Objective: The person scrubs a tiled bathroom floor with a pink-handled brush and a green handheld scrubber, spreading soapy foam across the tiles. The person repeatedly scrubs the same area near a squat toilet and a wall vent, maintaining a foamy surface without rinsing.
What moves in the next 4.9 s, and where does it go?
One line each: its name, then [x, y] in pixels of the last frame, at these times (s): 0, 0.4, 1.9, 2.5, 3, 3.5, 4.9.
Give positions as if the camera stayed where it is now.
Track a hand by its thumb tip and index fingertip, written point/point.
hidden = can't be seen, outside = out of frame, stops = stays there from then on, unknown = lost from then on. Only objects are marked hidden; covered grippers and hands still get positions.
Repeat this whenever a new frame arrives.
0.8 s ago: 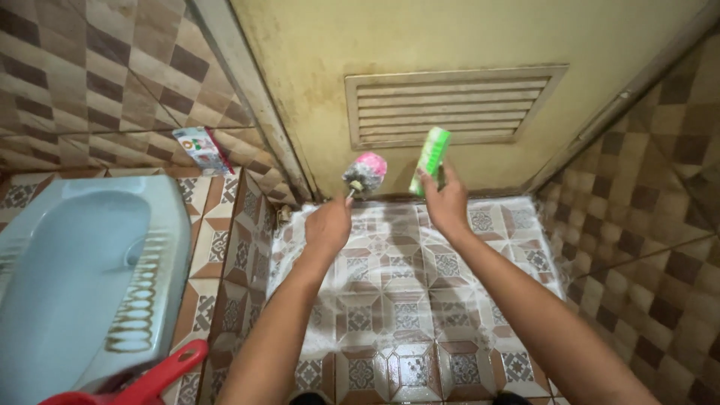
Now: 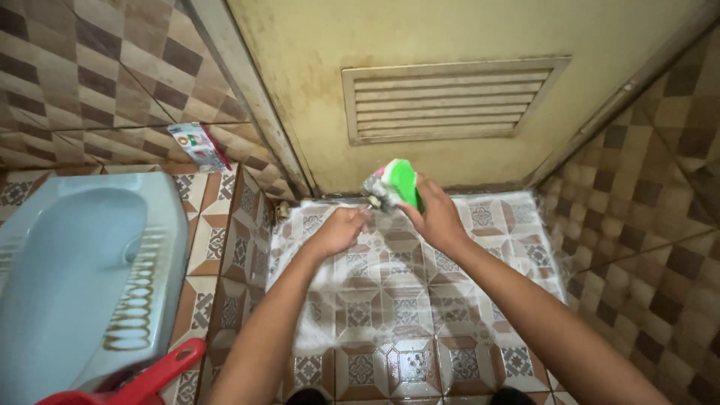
pink-headed toilet brush: [379, 191] [357, 191] [286, 229] [310, 241] [335, 253] [380, 284] [407, 253]
green handheld scrub brush: [403, 183] [421, 177] [367, 322] [444, 226] [392, 253] [513, 227] [473, 244]
left hand: [363, 215]/[362, 231] [346, 209]/[350, 228] [293, 258]/[286, 259] [305, 275]/[303, 273] [322, 297]/[323, 282] [366, 347]/[364, 299] [384, 291]/[385, 284]
right hand: [400, 209]/[408, 185] [412, 196]/[418, 188] [384, 332]/[365, 306] [447, 247]/[450, 241] [410, 268]/[402, 252] [506, 238]/[503, 254] [478, 271]/[482, 271]

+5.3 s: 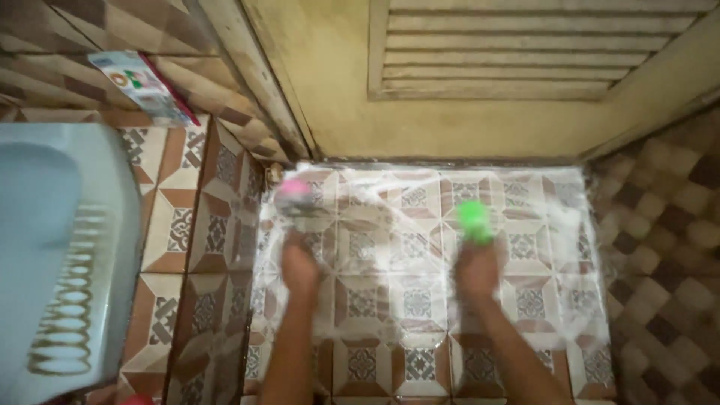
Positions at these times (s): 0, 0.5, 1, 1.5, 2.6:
pink-headed toilet brush: [295, 199] [455, 291] [299, 201] [352, 218] [369, 205]
green handheld scrub brush: [474, 222] [561, 230] [391, 281] [477, 223] [541, 280]
left hand: [318, 239]/[312, 242] [412, 296]/[416, 289] [303, 247]/[301, 240] [332, 270]/[324, 257] [350, 254]/[348, 251]
right hand: [470, 254]/[477, 246] [545, 245]/[560, 248] [437, 279]/[440, 273] [473, 246]/[486, 244] [533, 297]/[542, 297]

